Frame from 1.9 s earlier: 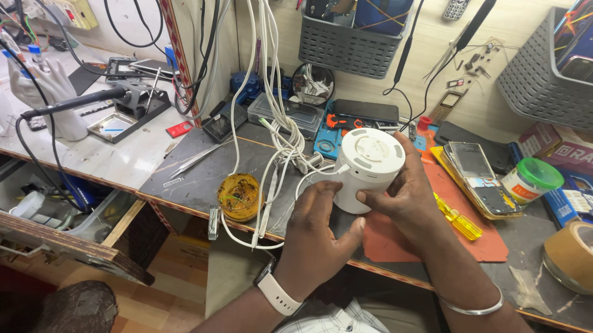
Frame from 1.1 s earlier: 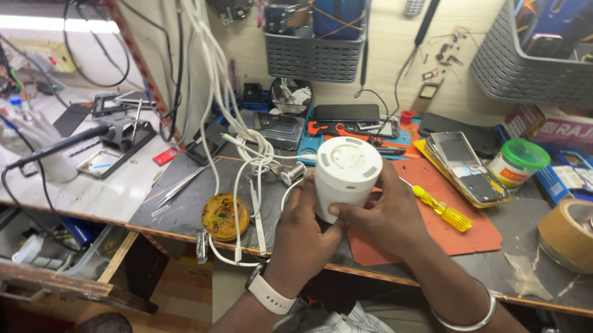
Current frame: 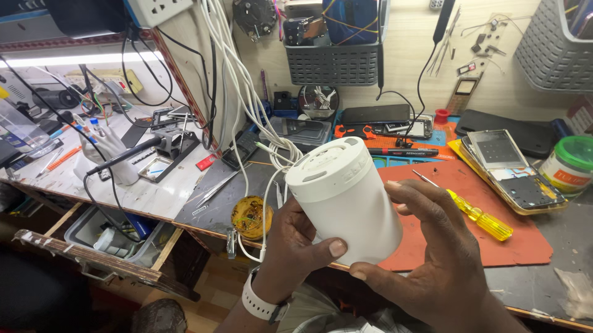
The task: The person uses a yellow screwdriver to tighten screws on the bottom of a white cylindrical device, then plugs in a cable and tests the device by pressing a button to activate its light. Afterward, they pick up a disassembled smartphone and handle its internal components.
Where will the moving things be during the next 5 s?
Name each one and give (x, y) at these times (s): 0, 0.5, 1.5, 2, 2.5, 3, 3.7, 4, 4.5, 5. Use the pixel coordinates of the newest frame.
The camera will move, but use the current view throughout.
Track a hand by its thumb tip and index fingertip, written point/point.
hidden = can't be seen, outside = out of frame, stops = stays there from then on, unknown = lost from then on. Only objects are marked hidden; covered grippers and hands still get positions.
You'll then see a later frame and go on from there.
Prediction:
white cylindrical lamp speaker: (345, 202) (352, 200) (358, 180) (362, 174) (359, 178) (361, 177) (386, 179) (377, 180) (382, 185) (416, 182)
white cable with white plug: (276, 157) (276, 157) (276, 157) (276, 157) (276, 157) (276, 157) (276, 157) (327, 174) (327, 179) hidden
left hand: (342, 241)/(337, 192) (360, 245)/(322, 188) (357, 225)/(311, 177) (355, 230)/(322, 181) (364, 226)/(311, 177) (362, 224)/(321, 173) (267, 177)/(253, 160) (338, 181)/(333, 171) (341, 183)/(337, 179) (339, 170)/(342, 154)
right hand: (353, 269)/(393, 186) (349, 257)/(378, 176) (363, 209)/(366, 165) (356, 201)/(366, 156) (360, 203)/(364, 158) (353, 204)/(371, 151) (362, 203)/(400, 154) (353, 207)/(394, 158) (358, 212)/(400, 156) (394, 196)/(433, 160)

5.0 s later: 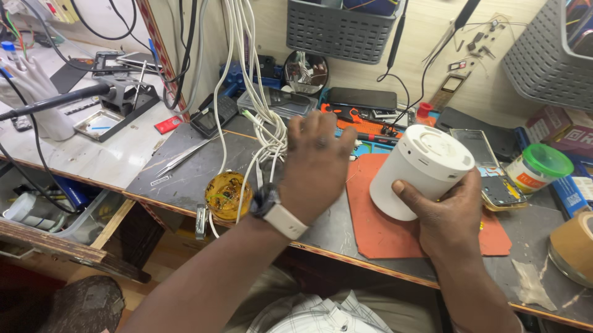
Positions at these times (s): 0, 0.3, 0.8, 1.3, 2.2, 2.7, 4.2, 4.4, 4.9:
white cylindrical lamp speaker: (420, 172) (420, 173) (412, 174) (410, 176) (412, 171) (403, 172) (405, 185) stops
white cable with orange plug: hidden hidden (379, 146) (373, 153) (329, 181) stops
left hand: (342, 150)/(350, 133) (346, 150)/(344, 151) (381, 149)/(376, 144) (379, 161)/(376, 155) (365, 165)/(351, 123) (378, 241)/(364, 211) (385, 247)/(377, 194) (382, 243)/(369, 191) (385, 247)/(381, 201)
right hand: (397, 184)/(438, 152) (397, 187)/(438, 154) (401, 192)/(424, 147) (393, 197)/(417, 147) (384, 194)/(431, 152) (378, 195)/(426, 150) (409, 219)/(462, 182) (419, 233)/(436, 200) (427, 243)/(434, 202)

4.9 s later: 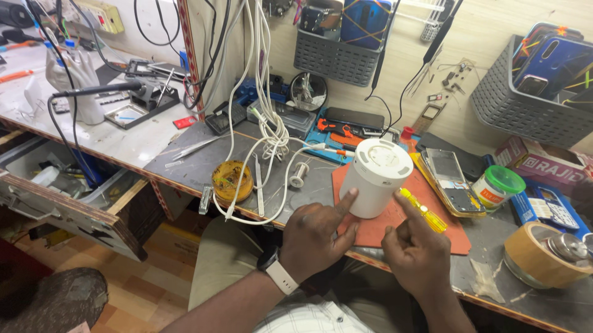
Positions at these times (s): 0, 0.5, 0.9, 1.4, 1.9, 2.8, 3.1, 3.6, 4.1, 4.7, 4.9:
white cylindrical lamp speaker: (374, 178) (374, 178) (374, 178) (374, 178) (374, 178) (379, 181) (375, 182) (383, 167) (390, 169) stops
left hand: (356, 228)/(354, 187) (356, 229)/(345, 176) (364, 230)/(324, 167) (365, 231)/(329, 168) (360, 230)/(339, 175) (348, 234)/(343, 192) (345, 234)/(344, 197) (362, 231)/(347, 175) (388, 213)/(376, 157) (404, 207)/(365, 150) (402, 213)/(358, 154)
right hand: (391, 230)/(399, 195) (394, 229)/(414, 188) (380, 223)/(482, 188) (381, 224)/(480, 187) (365, 217)/(425, 171) (372, 216)/(375, 176) (377, 220)/(377, 178) (368, 198)/(391, 167) (377, 206)/(414, 163) (403, 193)/(393, 172) (410, 194)/(392, 173)

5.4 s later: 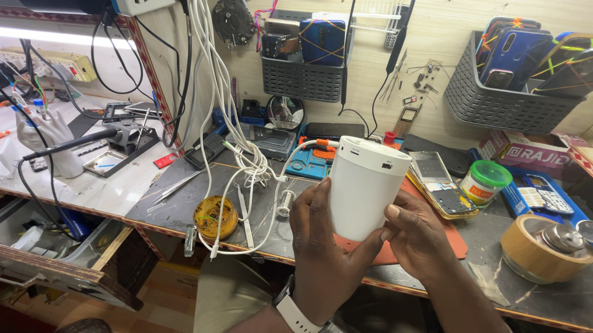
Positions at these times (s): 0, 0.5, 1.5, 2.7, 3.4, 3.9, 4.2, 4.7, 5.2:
white cylindrical lamp speaker: (366, 188) (366, 188) (365, 196) (373, 207) (365, 189) (363, 179) (356, 175) (339, 173) (288, 164)
left hand: (381, 236)/(325, 181) (384, 234)/(325, 176) (373, 238)/(327, 189) (386, 257)/(334, 189) (387, 233)/(326, 171) (389, 225)/(329, 164) (383, 218)/(321, 159) (300, 208)/(332, 155) (238, 174)/(311, 153)
right hand: (394, 209)/(370, 191) (392, 210)/(369, 194) (383, 215)/(372, 143) (420, 235)/(362, 149) (422, 192)/(372, 109) (478, 120)/(408, 151) (474, 108)/(405, 149) (370, 200)/(376, 98) (292, 234)/(304, 132)

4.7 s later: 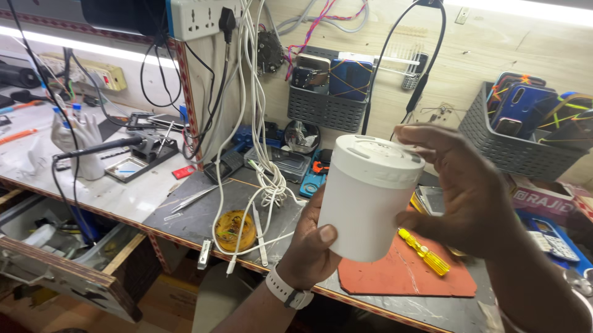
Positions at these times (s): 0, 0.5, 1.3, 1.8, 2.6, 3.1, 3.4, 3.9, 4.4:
white cylindrical lamp speaker: (369, 198) (318, 185) (298, 189) (305, 191) (317, 192) (368, 201) (399, 207) (415, 222) (400, 226)
left hand: (331, 226)/(357, 182) (268, 189)/(337, 177) (252, 186)/(315, 171) (250, 198)/(322, 179) (258, 207)/(332, 181) (339, 231)/(359, 181) (404, 252)/(364, 182) (400, 262)/(385, 198) (377, 239)/(378, 198)
right hand: (400, 223)/(409, 136) (324, 248)/(352, 157) (289, 268)/(298, 179) (304, 265)/(323, 187) (315, 257)/(342, 184) (365, 261)/(415, 186) (398, 251)/(419, 195) (403, 252)/(410, 203) (393, 258)/(394, 206)

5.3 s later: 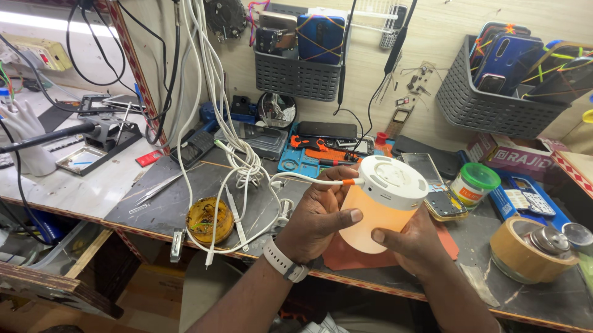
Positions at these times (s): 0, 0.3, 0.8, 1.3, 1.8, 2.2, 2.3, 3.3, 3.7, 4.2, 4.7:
white cylindrical lamp speaker: (380, 203) (381, 203) (381, 205) (381, 204) (385, 202) (384, 200) (386, 199) (347, 211) (349, 209) (349, 204) (354, 200)
white cable with orange plug: (313, 180) (313, 180) (313, 180) (319, 178) (289, 154) stops
left hand: (358, 216)/(355, 175) (358, 216)/(354, 174) (358, 215)/(355, 174) (351, 198)/(355, 173) (352, 229)/(340, 214) (370, 231)/(356, 210) (376, 237)/(358, 216) (352, 261)/(332, 192) (354, 258)/(336, 188) (353, 248)/(338, 184) (363, 244)/(340, 174)
right hand: (375, 233)/(378, 180) (374, 233)/(377, 180) (374, 234)/(379, 180) (369, 232)/(378, 181) (369, 230)/(385, 183) (370, 230)/(382, 184) (370, 228)/(382, 184) (342, 283)/(397, 190) (342, 286)/(393, 185) (340, 280)/(393, 175) (345, 262)/(396, 174)

